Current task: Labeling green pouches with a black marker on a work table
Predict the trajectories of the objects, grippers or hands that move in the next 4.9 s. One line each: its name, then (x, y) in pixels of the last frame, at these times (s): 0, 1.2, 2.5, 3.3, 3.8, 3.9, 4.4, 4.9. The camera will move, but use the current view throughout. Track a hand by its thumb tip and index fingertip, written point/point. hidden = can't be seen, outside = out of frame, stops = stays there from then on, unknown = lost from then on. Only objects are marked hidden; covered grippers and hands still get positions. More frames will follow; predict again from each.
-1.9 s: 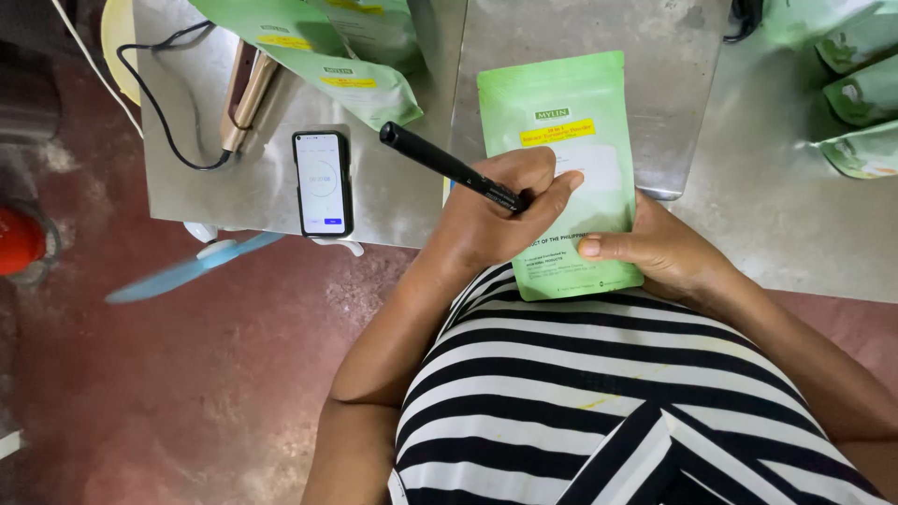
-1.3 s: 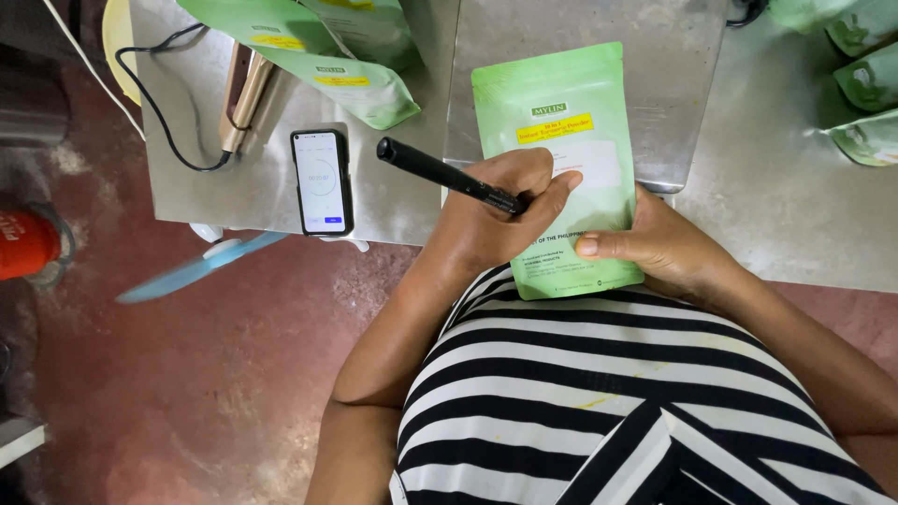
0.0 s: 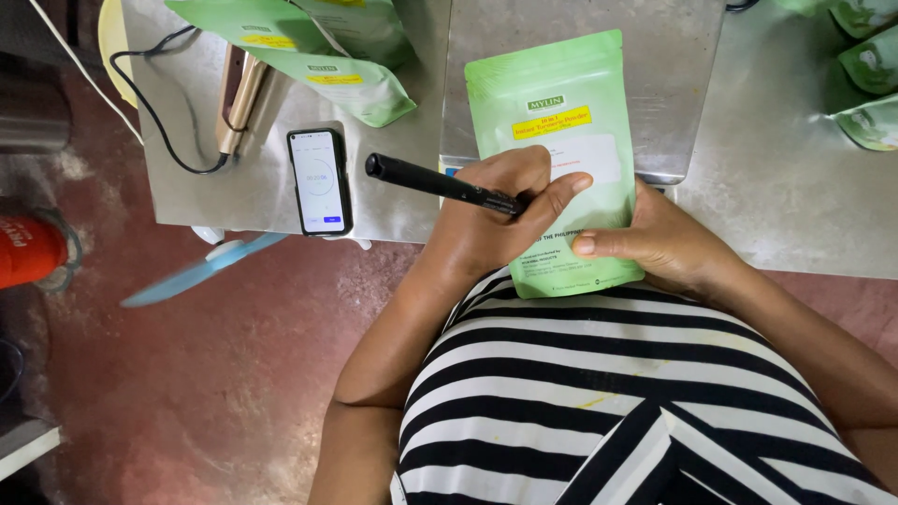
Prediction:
black marker: (443, 185) (446, 188) (451, 192) (455, 197) (429, 173) (432, 174) (439, 175) (440, 177)
left hand: (584, 176)/(525, 202) (596, 183)/(531, 200) (601, 183)/(537, 197) (612, 188)/(546, 199) (574, 166)/(525, 202) (572, 168)/(526, 201) (575, 173)/(529, 204) (584, 172)/(529, 200)

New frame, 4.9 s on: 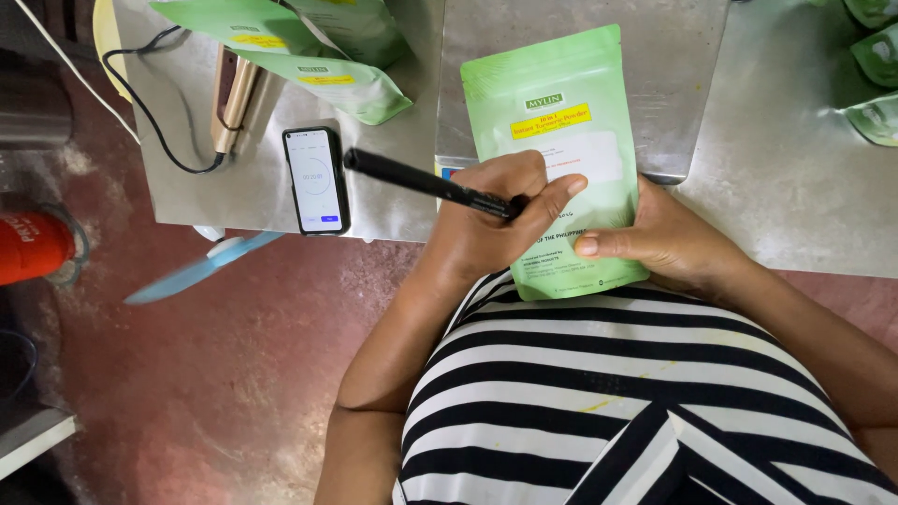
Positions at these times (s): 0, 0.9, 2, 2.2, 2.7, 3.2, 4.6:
black marker: (431, 184) (432, 185) (445, 189) (446, 196) (443, 190) (433, 199) (450, 185)
left hand: (578, 179)/(522, 207) (572, 181)/(509, 204) (570, 175)/(533, 204) (575, 179)/(533, 205) (585, 175)/(537, 206) (600, 186)/(548, 203) (583, 177)/(539, 206)
right hand: (567, 257)/(557, 188) (582, 246)/(560, 175) (575, 256)/(570, 198) (569, 255)/(567, 189) (576, 256)/(567, 189) stops

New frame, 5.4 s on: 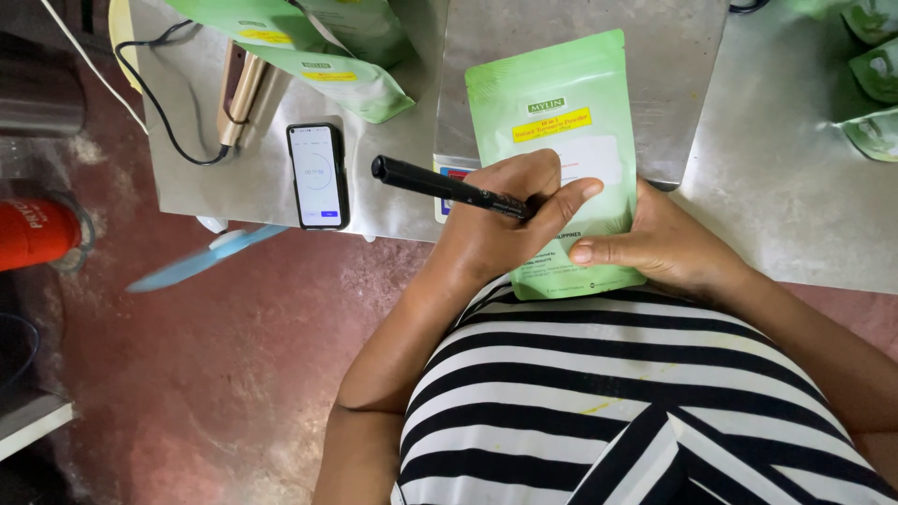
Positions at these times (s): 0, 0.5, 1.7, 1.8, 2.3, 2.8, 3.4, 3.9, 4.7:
black marker: (452, 189) (454, 193) (353, 185) (322, 198) (358, 204) (463, 192) (470, 192) (439, 177) (349, 180)
green pouch with yellow label: (557, 166) (558, 164) (556, 165) (563, 160) (896, 137) (819, 99) stops
green pouch with yellow label: (873, 135) (873, 135) (873, 135) (873, 135) (873, 135) (873, 135) outside outside (822, 123)
left hand: (591, 182)/(536, 206) (599, 183)/(539, 204) (458, 157)/(452, 187) (413, 158)/(412, 197) (437, 172)/(430, 213) (548, 180)/(525, 210) (554, 179)/(533, 208) (531, 165)/(502, 195) (499, 160)/(471, 189)
right hand: (564, 256)/(560, 185) (562, 253)/(558, 184) (565, 270)/(566, 194) (570, 269)/(568, 191) (781, 165)/(851, 132) (765, 137)/(854, 93) (845, 89)/outside (858, 98)/outside (692, 235)/(641, 202)

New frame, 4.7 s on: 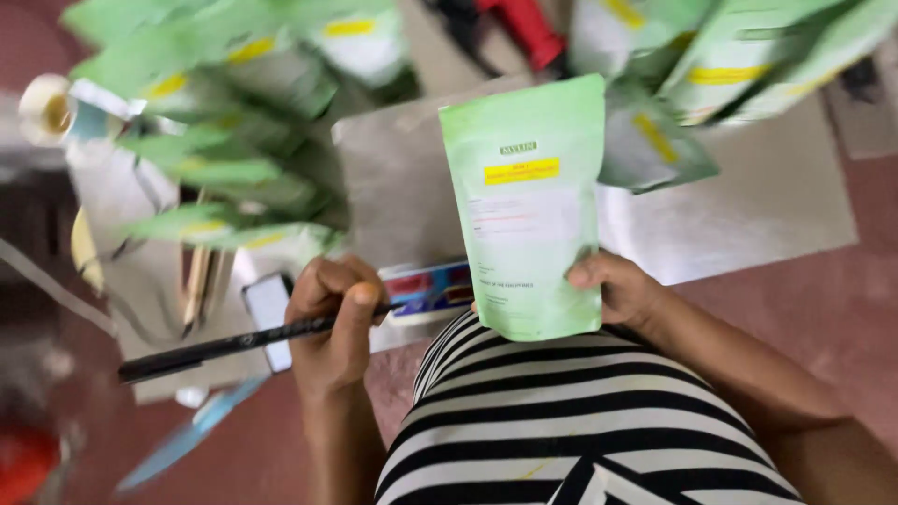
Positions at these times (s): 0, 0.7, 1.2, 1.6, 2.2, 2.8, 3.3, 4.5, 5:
black marker: (255, 339) (325, 317) (361, 315) (348, 276) (332, 299) (354, 303) (358, 309) (357, 317) (353, 306)
green pouch with yellow label: (528, 210) (387, 287) (317, 319) (379, 294) (385, 270) (390, 267) (388, 269) (403, 266) (412, 262)
left hand: (369, 284)/(362, 310) (453, 285)/(417, 303) (452, 306)/(436, 302) (434, 273)/(419, 275) (451, 262)/(415, 295) (448, 262)/(415, 300) (455, 267)/(421, 303) (464, 268)/(425, 302) (461, 261)/(429, 293)
right hand: (570, 277)/(524, 265) (497, 323)/(471, 301) (479, 301)/(456, 287) (506, 300)/(481, 264) (487, 316)/(460, 294) (488, 313)/(468, 307) (485, 317)/(465, 307) (487, 323)/(462, 299) (492, 318)/(468, 301)

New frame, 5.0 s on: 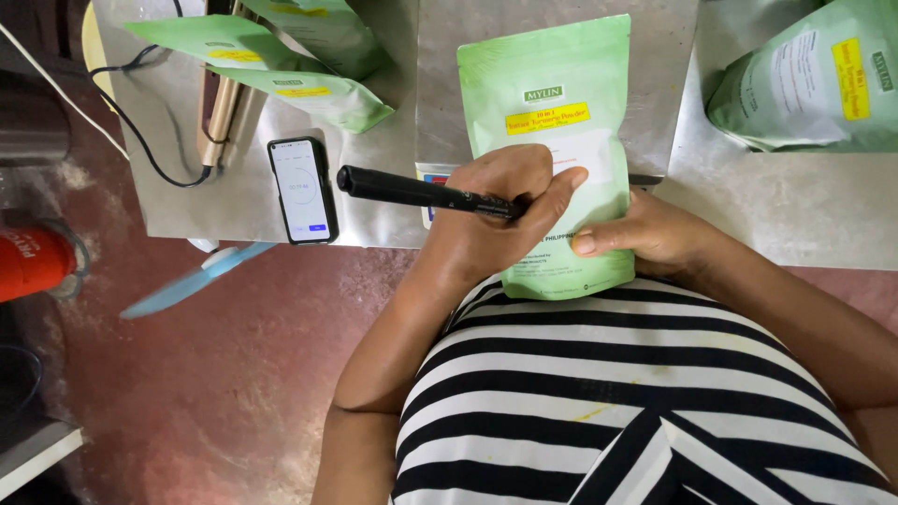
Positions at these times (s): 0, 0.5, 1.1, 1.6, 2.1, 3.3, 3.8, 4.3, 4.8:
black marker: (429, 195) (442, 199) (444, 203) (446, 208) (450, 216) (424, 211) (423, 205) (405, 206) (411, 190)
left hand: (581, 174)/(525, 204) (580, 176)/(526, 207) (591, 175)/(528, 206) (601, 181)/(532, 207) (607, 189)/(535, 209) (570, 186)/(515, 220) (580, 182)/(520, 212) (587, 192)/(533, 191) (569, 170)/(513, 209)

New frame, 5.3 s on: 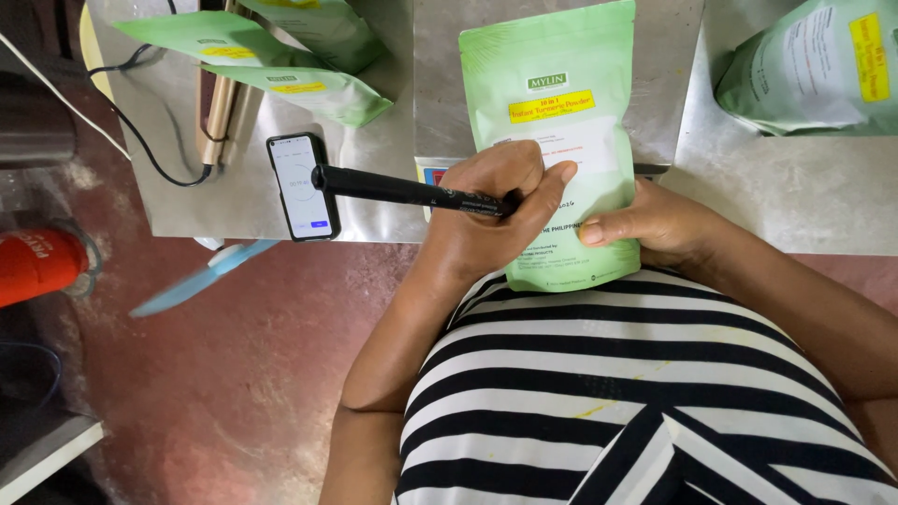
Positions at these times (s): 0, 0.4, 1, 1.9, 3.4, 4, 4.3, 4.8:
black marker: (413, 194) (422, 202) (423, 198) (427, 204) (441, 215) (433, 208) (388, 148) (427, 153)
green pouch with yellow label: (556, 146) (557, 147) (556, 144) (554, 143) (555, 144) (555, 142) (564, 132) (796, 113)
left hand: (568, 168)/(513, 208) (570, 167)/(517, 207) (584, 166)/(521, 202) (600, 171)/(529, 200) (604, 179)/(536, 197) (609, 177)/(541, 195) (494, 129)/(480, 161) (516, 142)/(495, 173)
right hand: (572, 238)/(543, 210) (573, 240)/(544, 214) (575, 236)/(544, 211) (570, 233)/(542, 202) (570, 232)/(541, 208) (576, 230)/(548, 205) (575, 235)/(541, 202) (691, 234)/(706, 148)

